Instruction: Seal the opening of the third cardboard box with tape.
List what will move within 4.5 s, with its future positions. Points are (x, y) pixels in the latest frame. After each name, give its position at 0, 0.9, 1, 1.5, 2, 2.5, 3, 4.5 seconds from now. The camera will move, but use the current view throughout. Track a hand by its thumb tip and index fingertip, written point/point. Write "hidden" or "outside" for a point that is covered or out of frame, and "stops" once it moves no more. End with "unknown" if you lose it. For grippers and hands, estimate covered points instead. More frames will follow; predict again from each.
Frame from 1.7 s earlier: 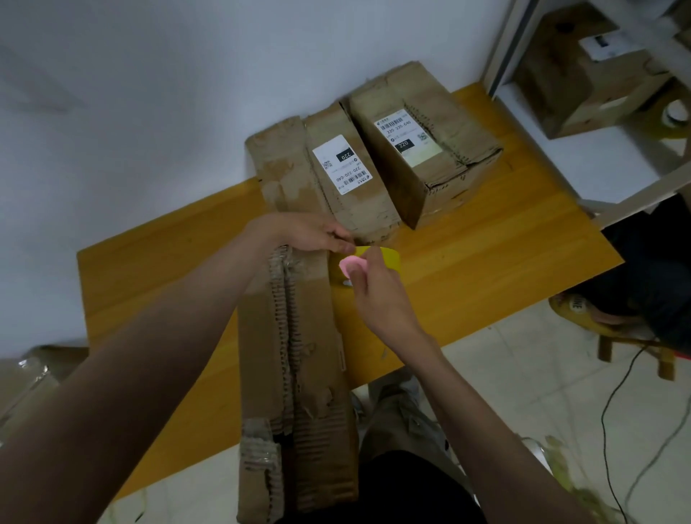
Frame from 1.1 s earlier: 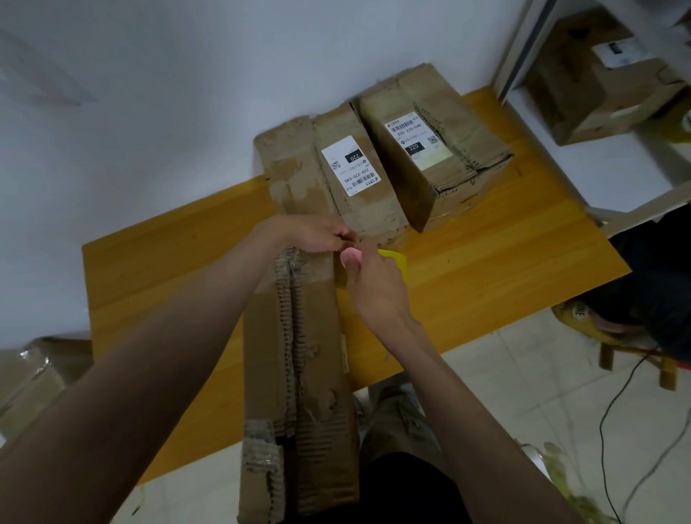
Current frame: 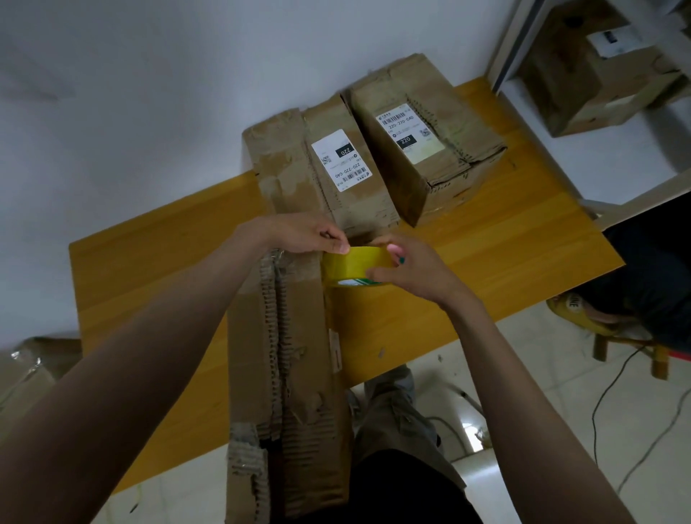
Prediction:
yellow tape roll: (361, 266) (384, 258) (383, 254) (357, 284) (342, 288) (336, 289) (176, 322) (141, 381)
small pink box cutter: (396, 253) (421, 254) (420, 249) (412, 273) (391, 279) (379, 283) stops
left hand: (352, 249)/(352, 254) (365, 212)/(347, 229) (375, 218)/(361, 227) (344, 243)/(338, 249) (332, 252)/(328, 258) (304, 253)/(298, 259) (128, 284)/(113, 307) (82, 350)/(70, 369)
right hand: (369, 271)/(370, 250) (397, 257)/(400, 261) (394, 251)/(393, 252) (385, 270)/(374, 282) (391, 311)/(391, 310) (397, 262)/(365, 263) (235, 466)/(278, 426) (256, 418)/(283, 397)

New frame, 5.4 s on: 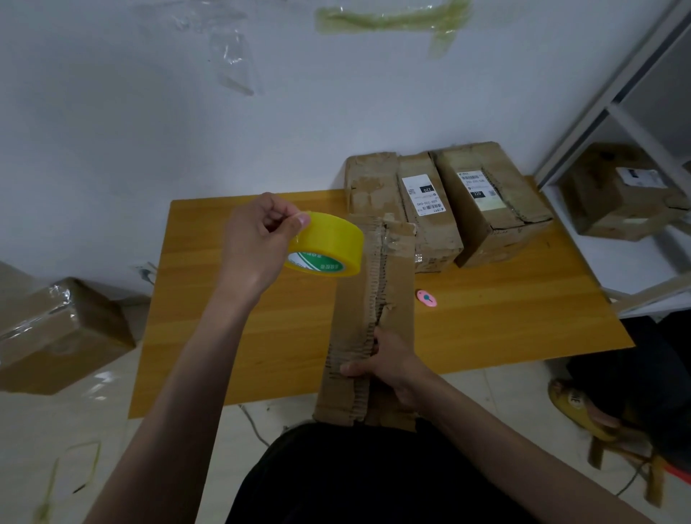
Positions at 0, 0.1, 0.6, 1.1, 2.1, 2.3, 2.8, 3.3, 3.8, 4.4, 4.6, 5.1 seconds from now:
narrow cardboard box with printed characters: (373, 313) (372, 312) (372, 315) (374, 320) (374, 320) (374, 320) (374, 320) (376, 317) (377, 323) (301, 321) (307, 322) (307, 315)
yellow tape roll: (324, 244) (328, 244) (346, 253) (393, 276) (464, 376) (460, 376) (445, 379) (440, 376) (432, 374) (316, 358) (308, 358) (366, 375)
left hand: (303, 215)/(301, 220) (307, 216)/(303, 221) (326, 220)/(323, 226) (347, 259)/(345, 266) (312, 352)/(307, 358) (311, 354)/(309, 361) (326, 360)/(327, 367) (330, 362)/(326, 353) (349, 342)/(325, 326) (306, 322)/(238, 305) (287, 318)/(237, 296) (270, 312)/(240, 298)
right hand: (334, 368)/(347, 339) (333, 365)/(351, 337) (340, 349)/(346, 337) (396, 284)/(415, 251) (469, 381)/(463, 350) (464, 384)/(460, 352) (447, 386)/(444, 357) (443, 382)/(438, 356) (432, 381)/(430, 354) (320, 380)/(308, 332) (310, 381)/(312, 337) (373, 400)/(369, 360)

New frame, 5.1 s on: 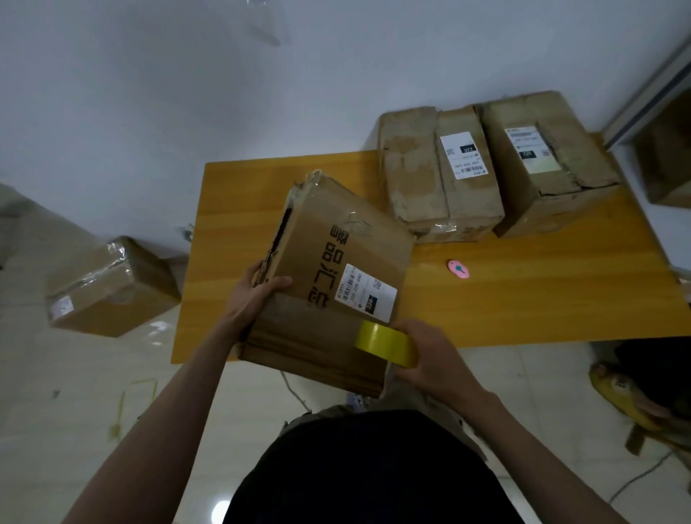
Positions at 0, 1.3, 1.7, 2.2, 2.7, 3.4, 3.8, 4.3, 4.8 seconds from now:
narrow cardboard box with printed characters: (327, 281) (335, 295) (336, 294) (337, 298) (323, 281) (296, 200) (291, 218) (287, 215) (290, 206)
yellow tape roll: (385, 344) (422, 354) (425, 356) (429, 356) (416, 317) (315, 235) (319, 237) (398, 212) (390, 234)
left hand: (292, 276)/(266, 261) (345, 322)/(319, 293) (357, 316)/(334, 279) (285, 307)/(289, 330) (263, 309)/(276, 333) (267, 197)/(260, 178) (335, 211)/(333, 206) (327, 198)/(333, 212) (349, 242)/(347, 204)
right hand: (391, 368)/(390, 329) (436, 374)/(433, 339) (432, 367)/(435, 342) (416, 360)/(403, 359) (399, 332)/(397, 322) (321, 236)/(336, 216) (323, 237)/(333, 208) (423, 216)/(408, 187) (410, 238)/(401, 208)

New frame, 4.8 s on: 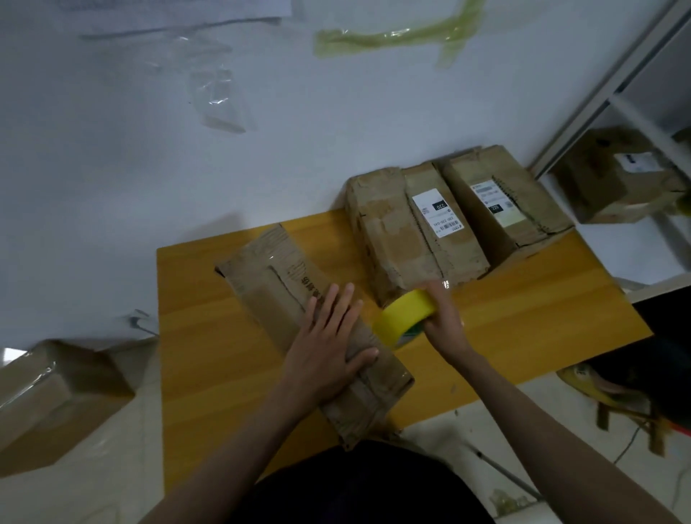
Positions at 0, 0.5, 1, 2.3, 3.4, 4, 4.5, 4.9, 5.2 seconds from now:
narrow cardboard box with printed characters: (315, 330) (265, 359) (244, 387) (242, 381) (245, 361) (246, 359) (245, 359) (248, 357) (239, 352)
yellow tape roll: (405, 319) (350, 353) (304, 391) (355, 347) (360, 363) (358, 357) (359, 358) (357, 358) (346, 342)
left hand: (377, 346)/(358, 298) (298, 345)/(219, 323) (213, 379)/(159, 364) (192, 402)/(162, 377) (205, 378)/(186, 369) (202, 379)/(185, 366) (202, 380)/(189, 374) (187, 391)/(201, 397) (178, 395)/(207, 394)
right hand: (425, 320)/(410, 291) (352, 343)/(353, 321) (320, 371)/(309, 350) (370, 348)/(369, 337) (387, 367)/(387, 336) (384, 359)/(380, 332) (375, 363)/(380, 340) (339, 378)/(345, 378) (325, 364)/(332, 361)

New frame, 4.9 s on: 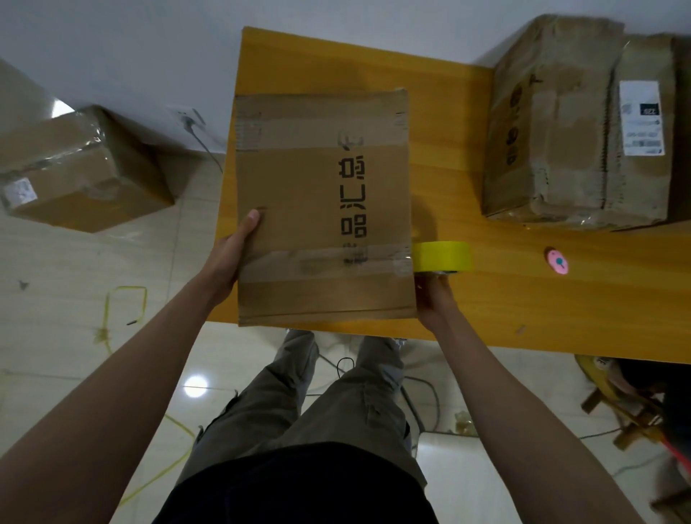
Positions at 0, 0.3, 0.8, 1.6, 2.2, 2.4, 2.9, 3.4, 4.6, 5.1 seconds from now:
narrow cardboard box with printed characters: (325, 205) (324, 194) (382, 172) (391, 170) (390, 165) (388, 167) (382, 156) (386, 159) (384, 172) (384, 172)
yellow tape roll: (443, 257) (460, 234) (507, 178) outside (599, 79) (519, 136) (514, 150) (514, 150) (519, 137) (533, 129)
small pink box cutter: (557, 261) (557, 261) (557, 261) (557, 261) (557, 261) (553, 262) (544, 262) (535, 263) (524, 149) (513, 152)
left hand: (260, 212)/(266, 226) (250, 212)/(274, 225) (308, 131)/(320, 148) (474, 122)/(449, 137) (501, 148)/(454, 140) (495, 177)/(449, 139) (499, 167)/(446, 135) (510, 112)/(453, 138) (494, 139)/(491, 150) (496, 136)/(507, 141)
right hand: (409, 269)/(410, 272) (417, 248)/(414, 248) (510, 170)/(526, 157) outside (597, 95)/(603, 37) (526, 137)/(519, 106) (576, 239)/(561, 230) (543, 276)/(544, 264) (518, 149)/(512, 143) (513, 152)/(502, 145)

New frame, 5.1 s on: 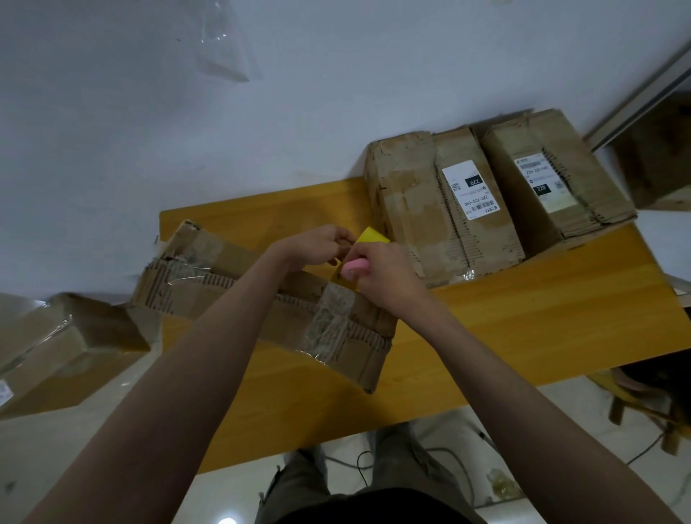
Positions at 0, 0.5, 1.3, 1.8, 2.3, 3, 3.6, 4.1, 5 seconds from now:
yellow tape roll: (367, 244) (358, 252) (395, 248) (388, 261) (386, 277) (443, 308) (451, 320) (474, 352) (465, 359)
small pink box cutter: (355, 268) (400, 285) (399, 338) (399, 338) (399, 338) (399, 338) (399, 338) (399, 338) hidden
left hand: (349, 253)/(358, 254) (359, 253)/(352, 256) (378, 252)/(389, 241) (383, 268)/(361, 208) (361, 243)/(361, 221) (396, 256)/(411, 239) (412, 253)/(410, 226) (368, 252)/(369, 258) (309, 289)/(310, 255)
right hand: (353, 270)/(345, 266) (397, 292)/(389, 290) (386, 279)/(386, 230) (381, 296)/(398, 283) (375, 304)/(394, 291) (411, 283)/(425, 239) (414, 311)/(436, 271) (451, 340)/(465, 318) (302, 279)/(309, 253)

